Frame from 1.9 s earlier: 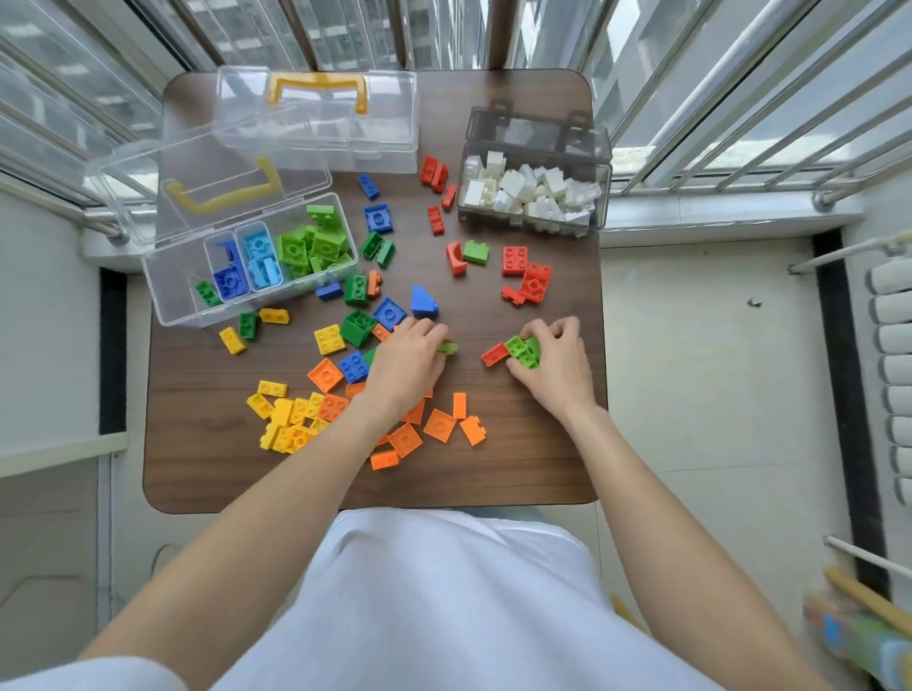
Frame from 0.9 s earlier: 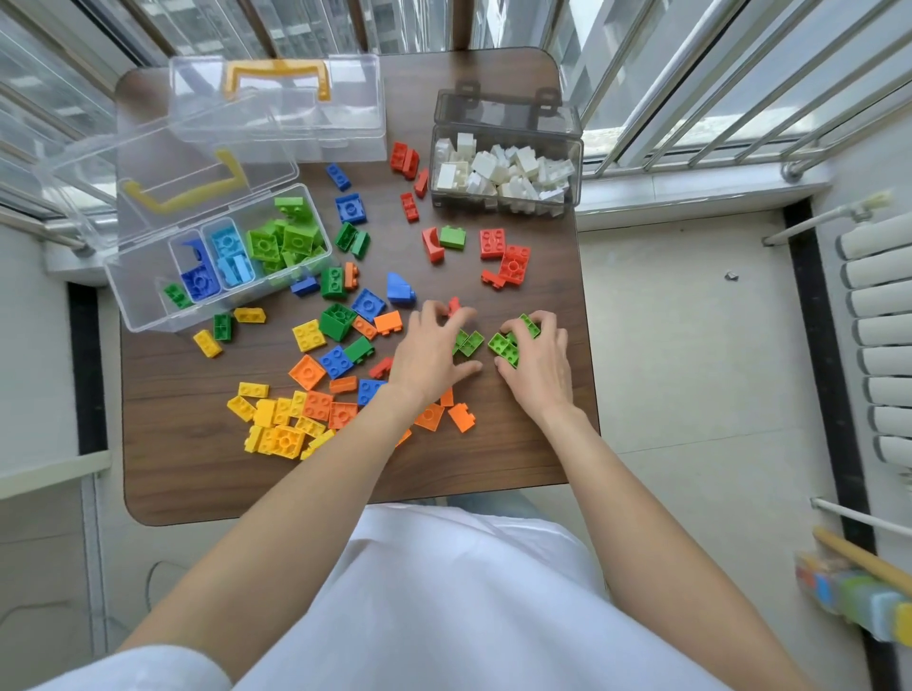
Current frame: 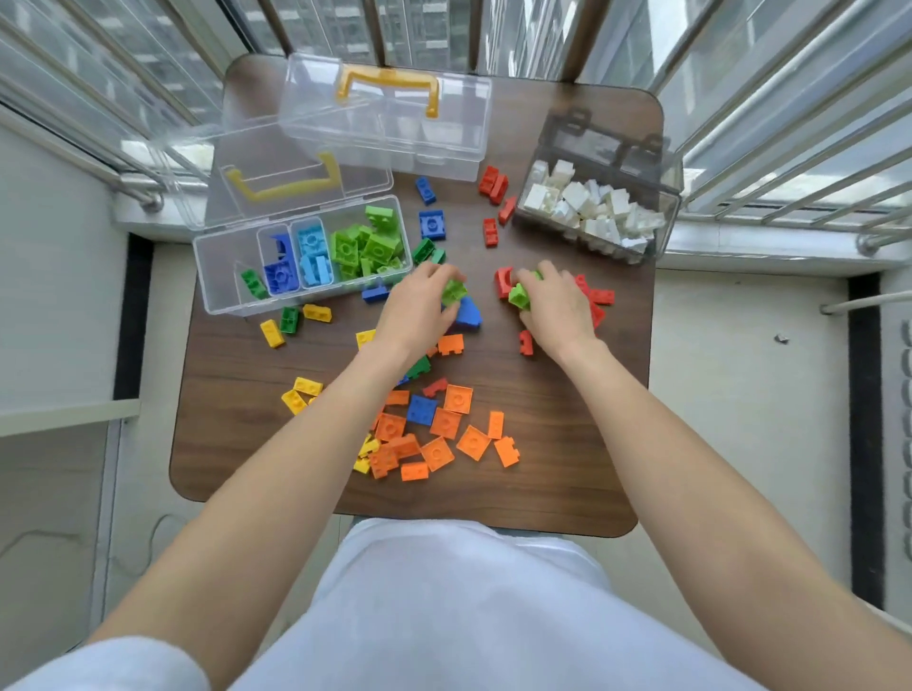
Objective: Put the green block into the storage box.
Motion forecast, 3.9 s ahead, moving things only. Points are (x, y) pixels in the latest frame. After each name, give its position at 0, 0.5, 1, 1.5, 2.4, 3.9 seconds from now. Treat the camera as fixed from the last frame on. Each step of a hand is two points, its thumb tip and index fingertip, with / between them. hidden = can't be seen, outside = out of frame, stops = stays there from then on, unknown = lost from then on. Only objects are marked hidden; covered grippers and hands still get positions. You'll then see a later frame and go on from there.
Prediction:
light green blocks: (530, 285) (395, 224) (378, 238) (372, 240) stops
light green block: (453, 292) (343, 244) (341, 245) (340, 247) hidden hidden
left hand: (456, 300)/(459, 278) (358, 252)/(347, 219) (352, 263)/(340, 222) (331, 259)/(334, 237) (343, 261)/(340, 233) (417, 373)/(399, 324)
right hand: (534, 308)/(522, 278) (364, 241)/(380, 214) (388, 239)/(376, 212) (377, 247)/(379, 215) (358, 247)/(376, 232) (443, 342)/(430, 317)

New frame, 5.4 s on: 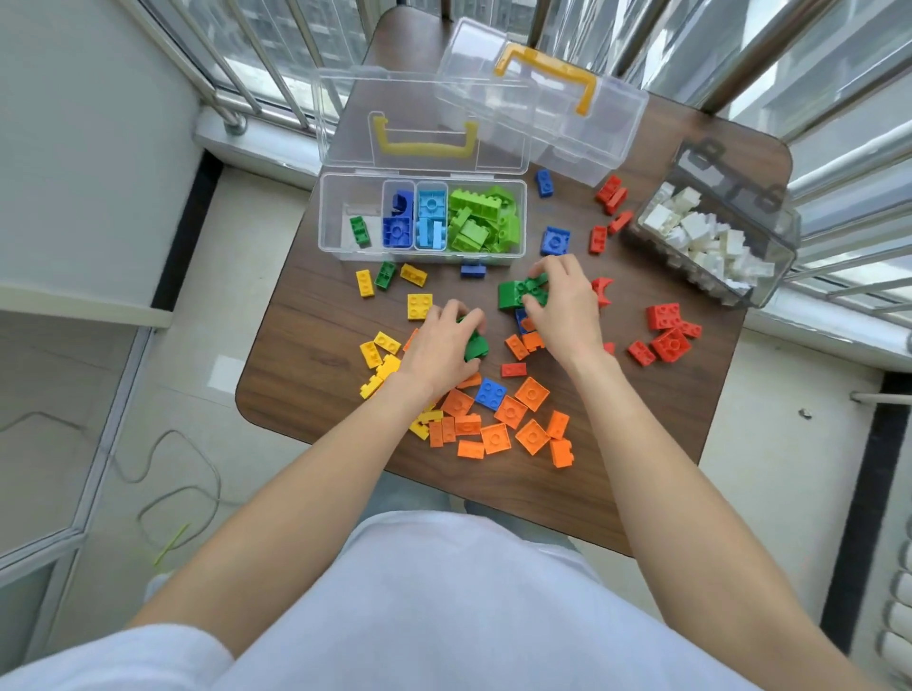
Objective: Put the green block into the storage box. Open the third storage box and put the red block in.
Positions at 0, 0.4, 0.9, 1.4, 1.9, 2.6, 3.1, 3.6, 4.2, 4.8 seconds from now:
dark green blocks: (475, 345) (385, 294) (396, 302) (397, 315) (398, 323) (351, 254) (344, 196) (332, 204) (361, 213) (361, 213)
dark green blocks: (523, 292) (504, 299) (480, 311) (481, 314) (453, 325) (456, 304) (368, 209) (355, 229) hidden hidden
left hand: (476, 358)/(476, 330) (391, 310)/(384, 272) (395, 314)/(394, 280) (390, 321)/(394, 301) (395, 327)/(402, 305) (358, 257)/(357, 237) (343, 194)/(347, 170) (327, 189)/(334, 158) (354, 188)/(358, 170) (474, 63)/(441, 45)
right hand: (531, 294)/(535, 276) (502, 303)/(501, 292) (468, 325)/(474, 302) (465, 343)/(464, 307) (437, 339)/(441, 317) (437, 307)/(441, 293) (349, 213)/(347, 195) (358, 214)/(356, 174) (423, 207)/(410, 184) (577, 163)/(586, 108)

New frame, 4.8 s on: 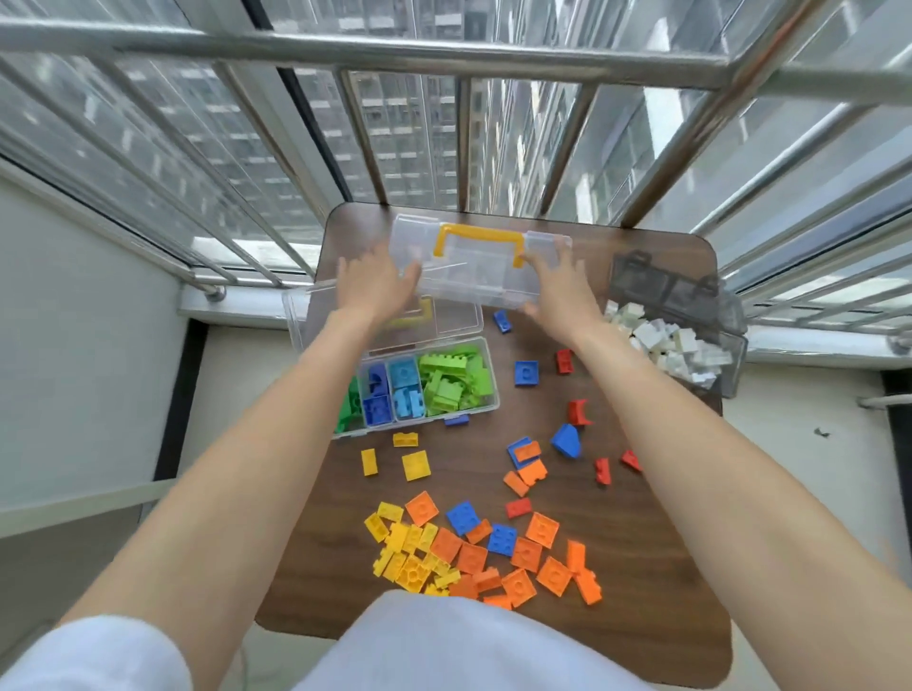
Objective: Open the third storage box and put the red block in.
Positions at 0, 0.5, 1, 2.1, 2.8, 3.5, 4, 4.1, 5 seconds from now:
clear storage box with yellow handle: (479, 261) (514, 230) (590, 429) (696, 573) (707, 594) (728, 574) (677, 572) stops
red blocks: (653, 429) (653, 429) (653, 429) (653, 429) (653, 429) (653, 429) (653, 429) (653, 429) (594, 391)
red blocks: (579, 412) (579, 412) (579, 412) (579, 412) (579, 412) (579, 412) (579, 412) (579, 412) (552, 411)
left hand: (415, 257)/(384, 243) (420, 241)/(412, 216) (483, 407)/(480, 371) (599, 523)/(590, 507) (590, 514)/(603, 495) (594, 486)/(602, 446) (586, 489)/(598, 399) (580, 491)/(603, 406) (543, 435)/(548, 398)
right hand: (526, 305)/(521, 259) (579, 269)/(581, 246) (619, 461)/(649, 423) (725, 615)/(712, 556) (779, 614)/(811, 575) (660, 564)/(714, 527) (669, 463)/(694, 437) (666, 428)/(679, 399) (590, 417)/(603, 374)

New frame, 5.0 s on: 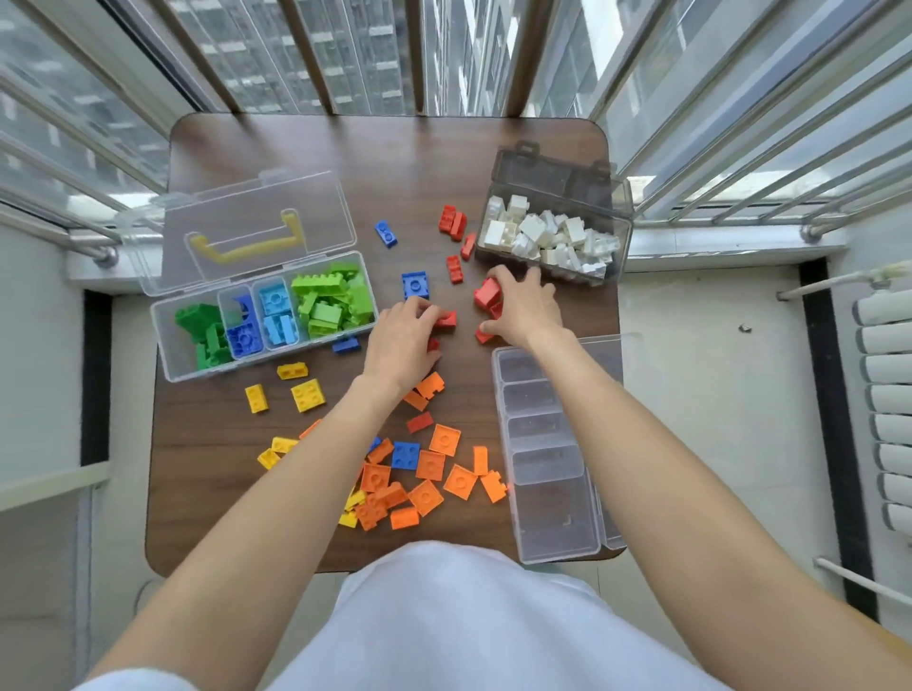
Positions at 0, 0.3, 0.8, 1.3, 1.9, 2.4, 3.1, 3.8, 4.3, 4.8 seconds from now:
red blocks: (489, 296) (480, 298) (478, 296) (490, 293) (553, 327) (526, 353) (525, 365) (531, 362) (527, 369) (534, 370)
red blocks: (445, 322) (443, 325) (448, 330) (463, 333) (476, 333) (477, 340) (463, 333) (458, 330) (472, 328) (529, 368)
left hand: (437, 347)/(440, 309) (447, 333)/(442, 306) (435, 339)/(444, 318) (448, 341)/(450, 317) (472, 342)/(466, 317) (485, 355)/(481, 329) (467, 355)/(468, 342) (464, 355)/(465, 340) (486, 347)/(483, 337) (545, 385)/(545, 352)
right hand: (484, 322)/(495, 277) (479, 307)/(484, 283) (486, 307)/(474, 282) (490, 308)/(487, 280) (537, 335)/(546, 313) (524, 364)/(520, 338) (519, 374)/(524, 331) (542, 360)/(544, 355) (562, 374)/(545, 366) (558, 373)/(552, 351)

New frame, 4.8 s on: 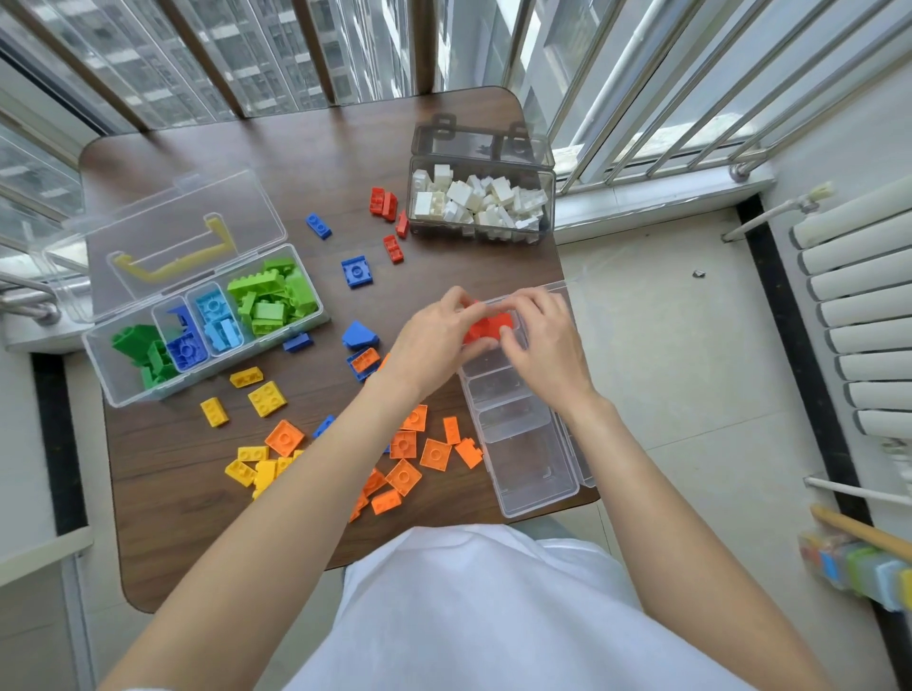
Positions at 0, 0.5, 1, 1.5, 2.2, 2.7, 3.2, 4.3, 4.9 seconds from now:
small red blocks: (383, 204) (383, 204) (383, 204) (383, 204) (383, 204) (383, 204) (383, 204) (371, 209) (435, 288)
small red block: (393, 248) (393, 248) (393, 248) (393, 248) (393, 248) (393, 248) (393, 248) hidden (400, 296)
left hand: (497, 340)/(491, 309) (487, 349)/(477, 307) (468, 327)/(474, 306) (451, 312)/(464, 294) (466, 319)/(459, 308) (454, 318)/(459, 306) (467, 329)/(465, 303) (364, 341)/(359, 314) (397, 300)/(387, 243)
right hand: (507, 326)/(498, 306) (498, 334)/(497, 328) (483, 327)/(489, 311) (496, 314)/(495, 308) (500, 322)/(493, 309) (478, 314)/(477, 310) (473, 310)/(480, 311) (377, 235)/(368, 194) (436, 313)/(440, 270)

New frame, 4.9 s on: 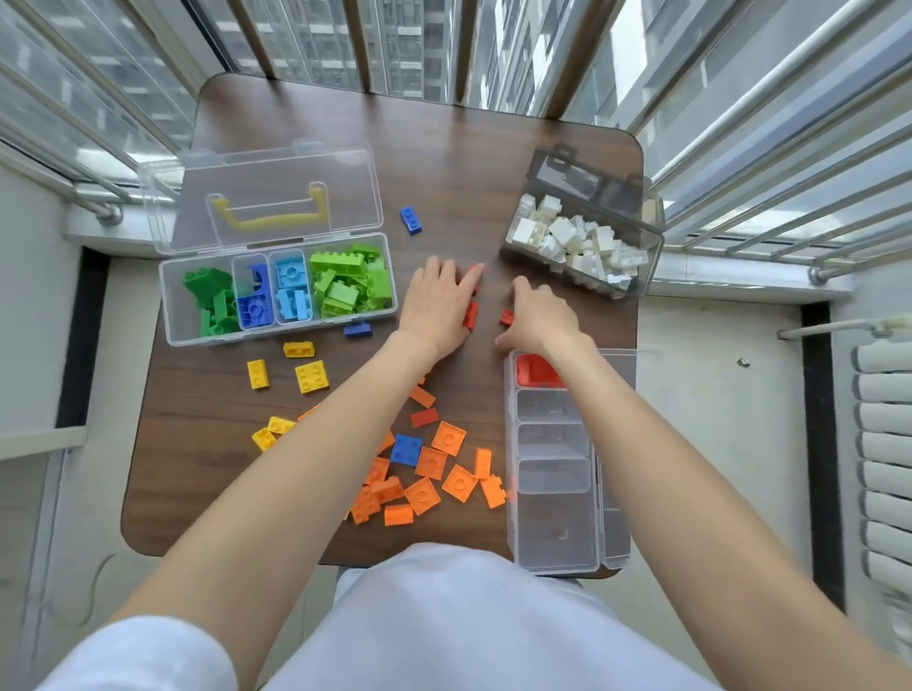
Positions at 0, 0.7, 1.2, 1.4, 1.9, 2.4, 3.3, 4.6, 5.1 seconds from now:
small red blocks: (507, 316) (489, 306) (515, 295) (588, 341) (602, 388) (603, 385) (579, 366) stops
small red block: (470, 313) (477, 312) (475, 320) (481, 321) (550, 351) (581, 377) hidden hidden hidden
left hand: (467, 317)/(475, 258) (481, 320)/(472, 295) (464, 351)/(473, 313) (453, 332)/(486, 309) (552, 357)/(564, 341) (568, 384)/(583, 355) (542, 373)/(562, 332) (535, 357)/(544, 332) (394, 408)/(399, 383)
right hand: (503, 343)/(518, 300) (488, 323)/(466, 282) (513, 303)/(514, 290) (577, 353)/(581, 340) (583, 389)/(588, 379) (584, 383)/(591, 356) (574, 372)/(576, 353) (565, 386)/(577, 341) (468, 438)/(451, 413)

